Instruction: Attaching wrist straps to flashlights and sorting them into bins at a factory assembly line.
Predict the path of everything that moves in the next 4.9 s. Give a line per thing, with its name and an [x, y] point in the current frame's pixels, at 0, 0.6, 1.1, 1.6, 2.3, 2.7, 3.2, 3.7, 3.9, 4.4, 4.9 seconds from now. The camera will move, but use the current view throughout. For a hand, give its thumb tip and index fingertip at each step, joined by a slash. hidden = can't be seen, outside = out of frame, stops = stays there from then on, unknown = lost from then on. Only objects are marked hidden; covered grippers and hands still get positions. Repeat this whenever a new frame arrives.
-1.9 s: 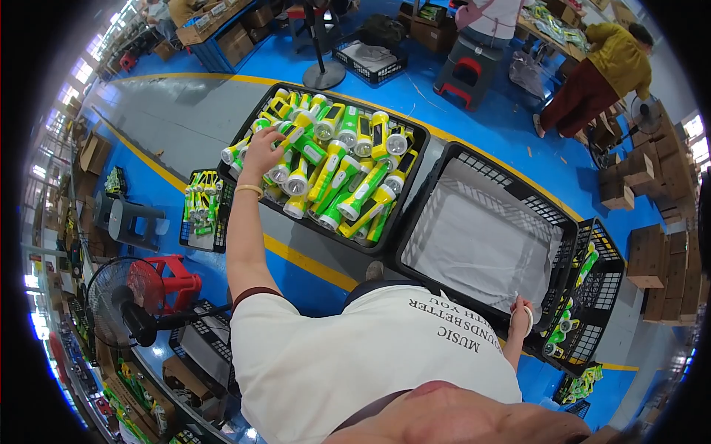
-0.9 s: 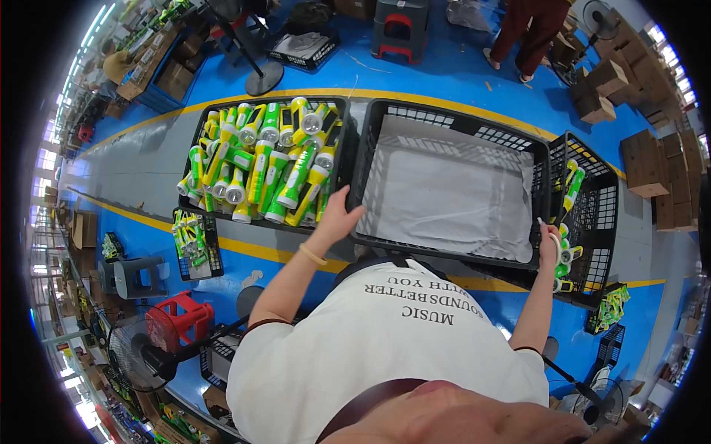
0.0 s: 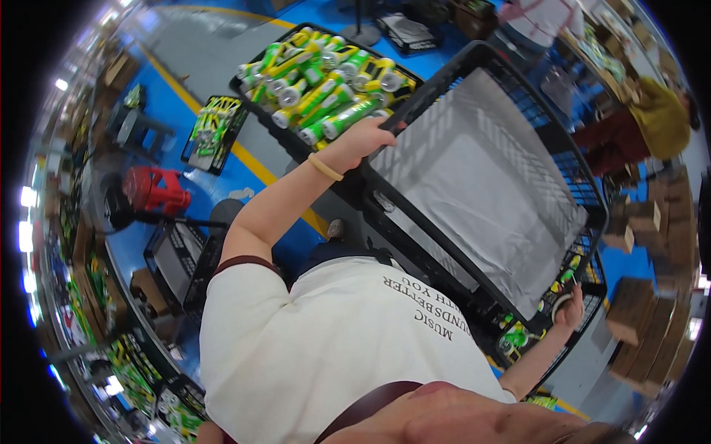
black plastic crate with white liner: [487, 189] [311, 73] [213, 51] [204, 41] [242, 65] [265, 59] [276, 50] outside outside hidden hidden
roll of white tape: [563, 307] [558, 151] outside outside [329, 49] [309, 69] [272, 66] [308, 53] [327, 47] [409, 17] outside
left hand: [395, 142]/[403, 133] [212, 87]/[221, 77] [160, 101]/[162, 96] [165, 95]/[166, 92] [213, 85]/[214, 85] [237, 70]/[238, 70] [249, 48]/[248, 48] outside outside outside outside
right hand: [578, 286]/[575, 281] [561, 102]/[543, 98] outside outside [338, 32]/[343, 39] [326, 50]/[331, 56] [299, 50]/[301, 56] [329, 38]/[333, 42] [348, 32]/[352, 37] [431, 12]/[433, 16] outside

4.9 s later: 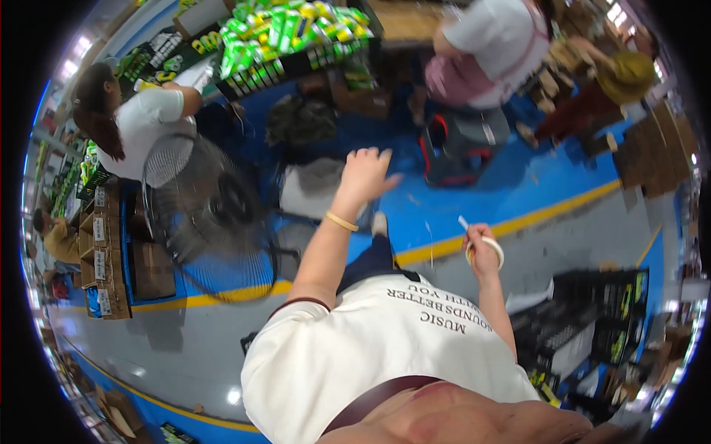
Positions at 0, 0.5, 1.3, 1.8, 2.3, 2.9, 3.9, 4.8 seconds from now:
roll of white tape: [485, 253] [442, 74] [383, 12] [379, 4] outside outside outside [422, 17]
green and yellow flashlight: hidden hidden hidden [360, 2] [354, 2] outside outside [413, 2]
left hand: [387, 164]/[390, 150] [240, 84]/[235, 87] [321, 18]/[319, 13] [355, 3]/[365, 7] [345, 5]/[356, 11] [347, 1]/[348, 4] outside [350, 17]/[344, 15]
right hand: [474, 228]/[472, 231] [424, 57]/[422, 61] [365, 7]/[364, 10] outside outside/[371, 2] [361, 3]/[363, 5] outside/[374, 0] [405, 11]/[409, 14]

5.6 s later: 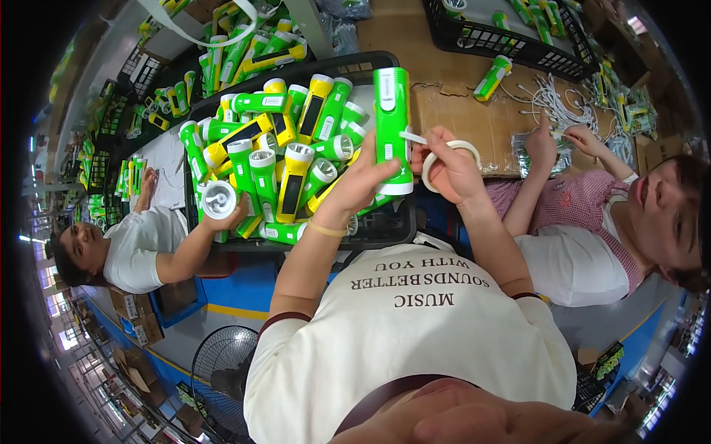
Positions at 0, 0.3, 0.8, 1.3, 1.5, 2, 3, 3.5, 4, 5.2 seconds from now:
roll of white tape: [451, 165] [453, 164] [456, 154] [486, 162] [489, 181] [458, 175] [459, 165] [479, 189] [474, 197] [471, 172]
green and yellow flashlight: [392, 131] [389, 136] [383, 125] [446, 78] [464, 84] stops
green and yellow flashlight: [389, 122] [389, 122] [389, 122] [389, 122] [389, 122] [388, 129] [387, 158] [443, 83] stops
green and yellow flashlight: [313, 108] [313, 108] [313, 108] [313, 108] [313, 108] [313, 108] [313, 108] [313, 108] [312, 104] [415, 146]
left hand: [399, 155]/[395, 126] [401, 172]/[382, 130] [396, 144]/[393, 134] [460, 84]/[441, 85] [440, 73]/[427, 66] [395, 124]/[383, 131] [401, 139]/[399, 134] [443, 80]/[422, 74] [314, 107]/[304, 92] [417, 148]/[413, 127]
right hand: [434, 137]/[426, 141] [417, 156]/[417, 161] [411, 141]/[420, 144] [485, 126]/[479, 129] [483, 148]/[478, 151] [442, 141]/[438, 145] [417, 143]/[424, 146] [466, 154]/[463, 161] [457, 165]/[453, 170] [427, 151]/[437, 151]

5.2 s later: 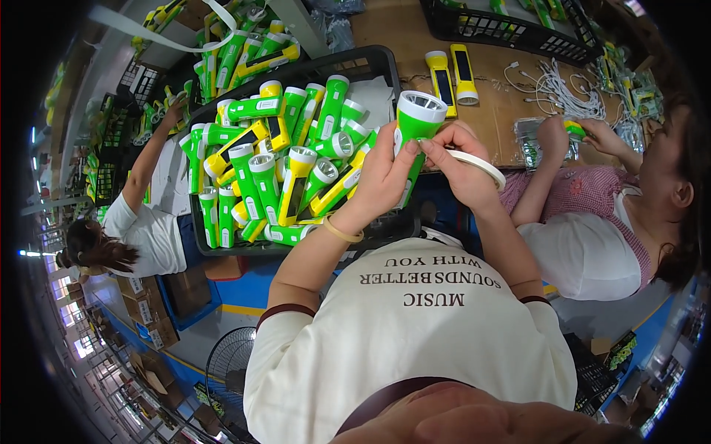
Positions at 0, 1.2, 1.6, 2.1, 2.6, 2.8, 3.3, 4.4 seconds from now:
roll of white tape: [472, 168] [492, 201] [478, 185] [501, 197] [490, 183] [481, 181] [517, 182] [479, 168]
green and yellow flashlight: [411, 144] [445, 83] stops
green and yellow flashlight: [253, 108] [253, 108] [262, 90] [435, 200] [429, 139] [413, 136] [448, 91] [525, 84]
green and yellow flashlight: [331, 108] [331, 108] [331, 108] [331, 108] [331, 108] [331, 108] [331, 108] [381, 119]
left hand: [414, 146]/[409, 124] [368, 72]/[366, 51] [257, 106]/[256, 85] [417, 247]/[434, 199] [426, 178]/[421, 141] [409, 160]/[413, 140] [456, 108]/[453, 110] [385, 123]/[381, 99]
right hand: [425, 148]/[436, 147] [480, 168]/[476, 172] [453, 159]/[452, 162] [469, 188]/[471, 189] [439, 173]/[443, 176] [428, 167]/[444, 166] [493, 145]/[491, 150] [452, 140]/[444, 139]

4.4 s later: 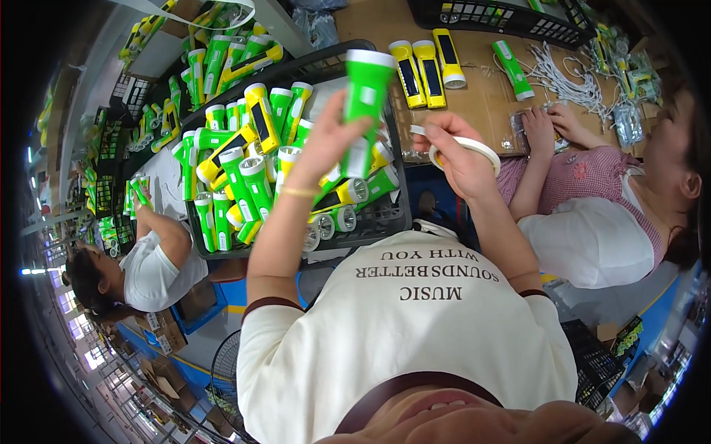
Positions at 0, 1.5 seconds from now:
roll of white tape: [465, 158] [494, 189]
green and yellow flashlight: [362, 113] [494, 73]
left hand: [366, 117]/[362, 93] [316, 63]/[300, 53]
right hand: [435, 130]/[427, 129] [483, 156]/[481, 160]

